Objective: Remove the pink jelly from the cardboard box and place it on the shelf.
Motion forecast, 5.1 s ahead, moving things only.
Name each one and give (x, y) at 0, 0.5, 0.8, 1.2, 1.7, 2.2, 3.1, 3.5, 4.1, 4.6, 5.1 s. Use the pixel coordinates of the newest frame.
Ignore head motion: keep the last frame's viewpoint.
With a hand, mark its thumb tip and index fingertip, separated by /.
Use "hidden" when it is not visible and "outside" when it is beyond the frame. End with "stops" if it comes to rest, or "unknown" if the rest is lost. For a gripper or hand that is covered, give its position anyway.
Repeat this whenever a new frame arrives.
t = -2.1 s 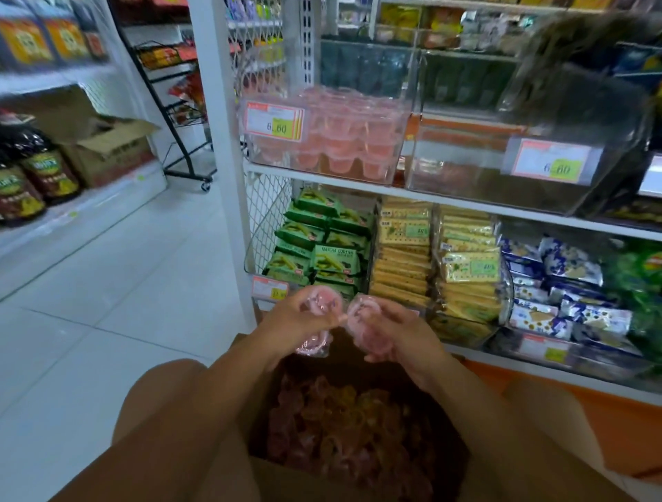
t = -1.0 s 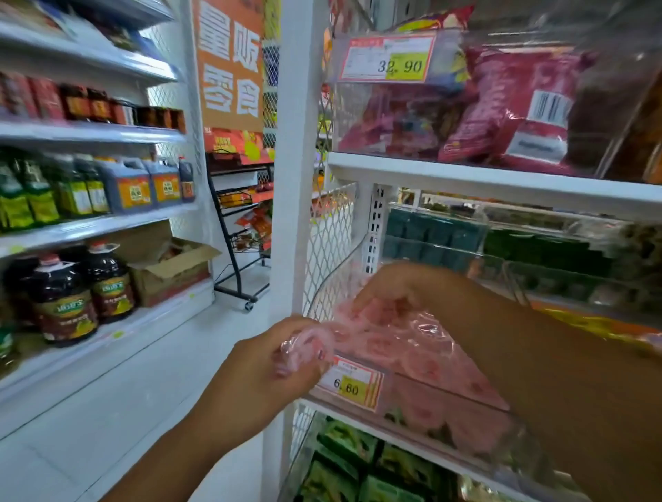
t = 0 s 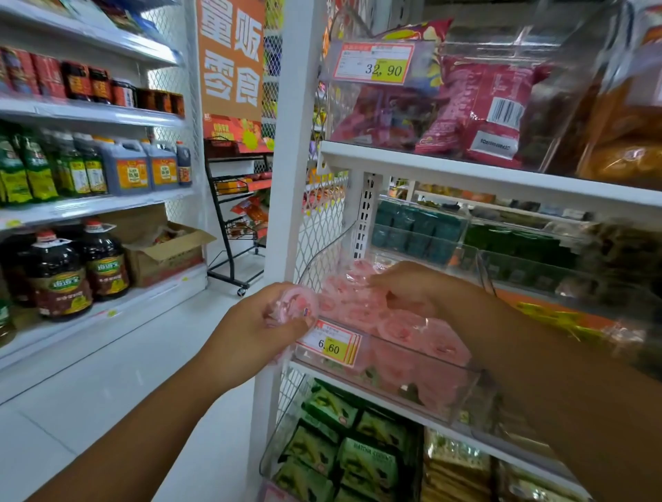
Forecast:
pink jelly cups: (294, 307) (292, 308) (294, 305) (295, 303) (319, 293) (326, 290) (371, 291) (415, 304) hidden hidden hidden
left hand: (312, 316)/(320, 297) (312, 316)/(316, 299) (314, 313)/(318, 295) (314, 311)/(319, 295) (340, 307)/(332, 273) (348, 302)/(351, 267) (377, 288)/(374, 264) (415, 304)/(423, 280) (403, 321)/(419, 309) (412, 339)/(429, 319) outside
right hand: (357, 282)/(374, 293) (377, 302)/(364, 287) (341, 281)/(329, 271) (365, 288)/(336, 279) (359, 268)/(343, 267) (417, 289)/(425, 293) (410, 272)/(393, 268) (439, 270)/(431, 271) (444, 306)/(423, 305) (470, 270)/(438, 255) outside

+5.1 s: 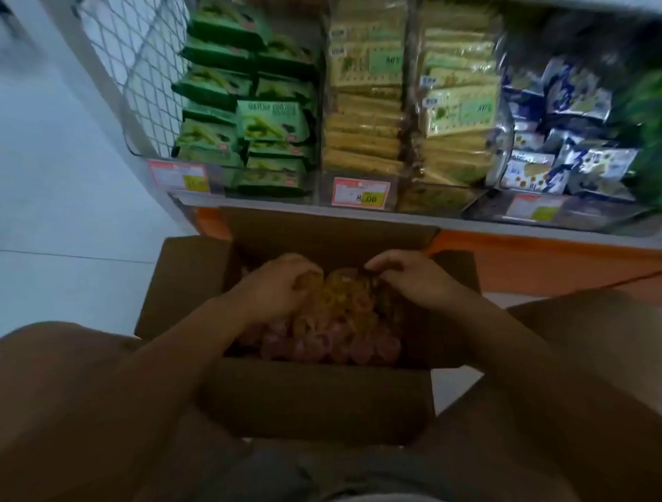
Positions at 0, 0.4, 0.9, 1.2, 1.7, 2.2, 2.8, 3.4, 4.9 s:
pink jelly cup: hidden hidden hidden hidden (320, 343) (314, 340) (318, 321) (314, 309) outside
right hand: (381, 271)/(362, 270) (364, 317)/(364, 301) (354, 312)/(361, 298) (368, 327)/(371, 313) (351, 354)/(357, 338) (356, 345)/(368, 342) (347, 334)/(347, 314) (355, 310)/(349, 295) unknown

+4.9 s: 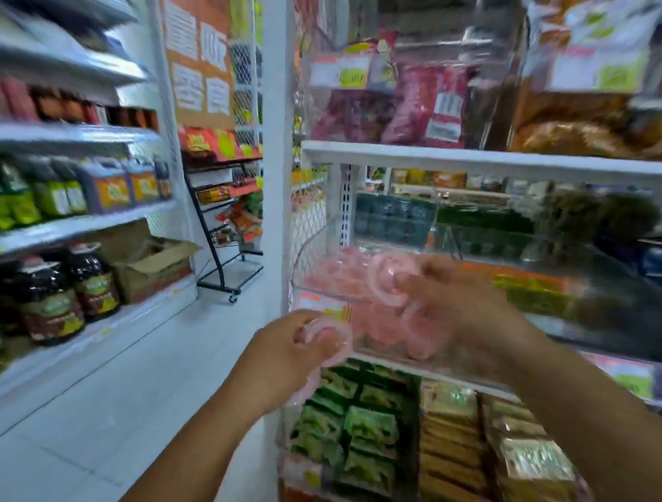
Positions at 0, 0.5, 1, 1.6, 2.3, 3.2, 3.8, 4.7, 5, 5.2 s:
pink jelly cups: (403, 290) (354, 252) (361, 249) (367, 259) hidden hidden hidden hidden hidden hidden
pink jelly cup: (327, 341) (306, 270) (302, 278) (310, 276) (340, 248) (408, 266) (412, 263) hidden hidden hidden
pink jelly cup: (302, 387) (289, 305) (285, 309) (291, 309) (322, 281) (324, 276) (326, 274) (393, 265) hidden hidden
left hand: (338, 333)/(339, 324) (318, 262)/(318, 263) (314, 276)/(312, 272) (320, 272)/(319, 269) (347, 239)/(343, 253) (326, 235)/(334, 233) (330, 235)/(337, 237) (397, 272)/(404, 262) (408, 280)/(419, 271) (412, 285)/(426, 276)
right hand: (394, 276)/(393, 278) (341, 249)/(352, 252) (343, 240)/(355, 246) (369, 261)/(371, 263) (364, 235)/(344, 236) (403, 269)/(393, 268) (393, 254)/(394, 258) (417, 251)/(418, 252) (416, 259)/(413, 257) (422, 264)/(406, 259)

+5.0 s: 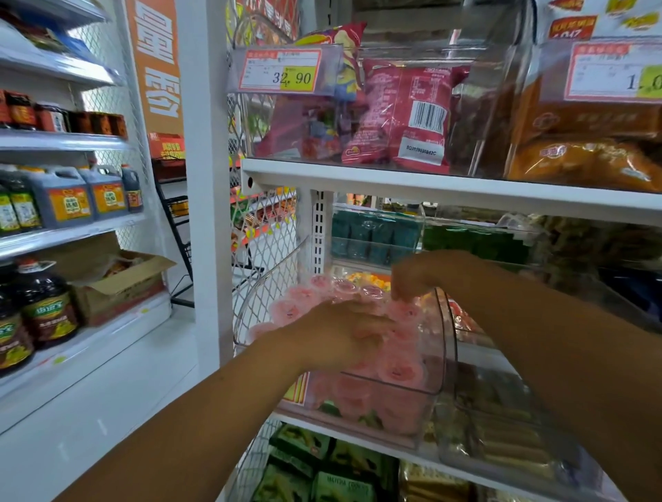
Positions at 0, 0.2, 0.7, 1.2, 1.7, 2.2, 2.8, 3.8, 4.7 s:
left hand: (383, 335)/(399, 319) (388, 342)/(407, 328) (389, 333)/(406, 321) outside outside outside outside outside outside
right hand: (397, 298)/(395, 293) (404, 304)/(387, 295) (405, 290)/(385, 288) outside/(466, 501) outside outside outside outside outside

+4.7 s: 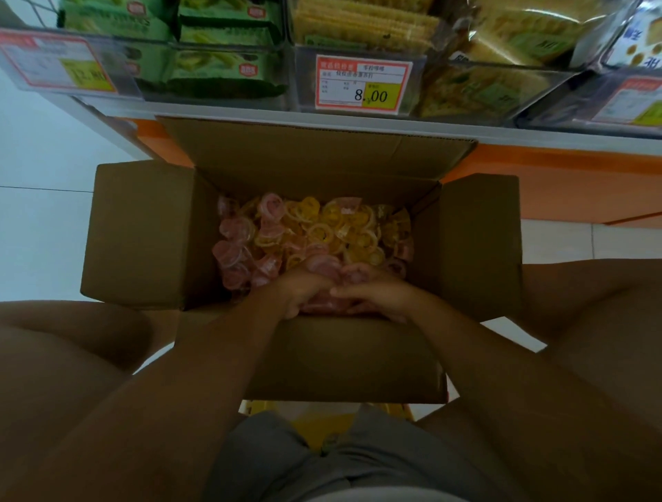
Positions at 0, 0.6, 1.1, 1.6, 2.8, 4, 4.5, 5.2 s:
pink jelly cups: (357, 277) (374, 269) (343, 193) hidden hidden hidden hidden hidden
pink jelly cup: (322, 269) (312, 259) (241, 149) hidden hidden hidden hidden hidden
pink jelly cup: (323, 300) (323, 290) (269, 220) hidden hidden hidden hidden hidden
left hand: (340, 290)/(345, 270) (339, 271)/(331, 256) (303, 188)/(288, 117) unknown
right hand: (330, 295)/(335, 274) (355, 286)/(351, 260) (315, 197)/(309, 170) unknown

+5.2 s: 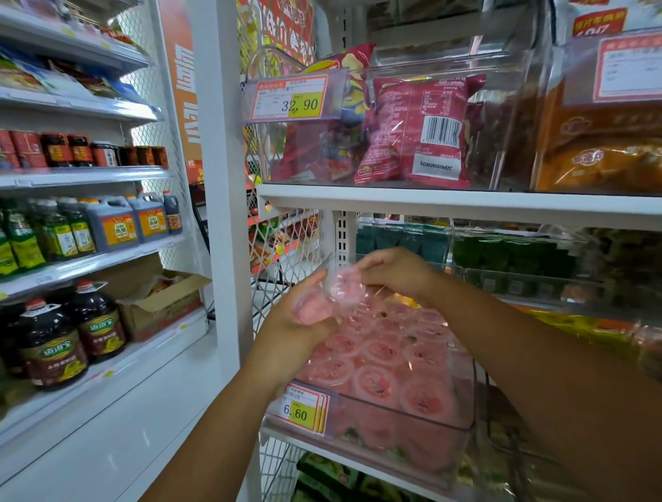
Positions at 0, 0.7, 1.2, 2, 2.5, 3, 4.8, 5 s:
pink jelly cup: (312, 307) (310, 307) (317, 307) (427, 303) (432, 320) (432, 320) hidden hidden
pink jelly cup: (349, 287) (408, 309) hidden hidden hidden hidden hidden hidden
left hand: (347, 322)/(329, 264) (341, 321)/(325, 291) (351, 318)/(331, 295) (338, 317)/(319, 304) (339, 317)/(318, 303) (333, 308)/(320, 299) (369, 305)/(369, 287) (370, 337)/(380, 294)
right hand: (356, 278)/(356, 274) (409, 305)/(411, 312) (320, 286)/(319, 294) (430, 314)/(439, 302) (441, 318)/(443, 304) (392, 293)/(391, 288) (365, 264)/(375, 271) (395, 292)/(394, 294)

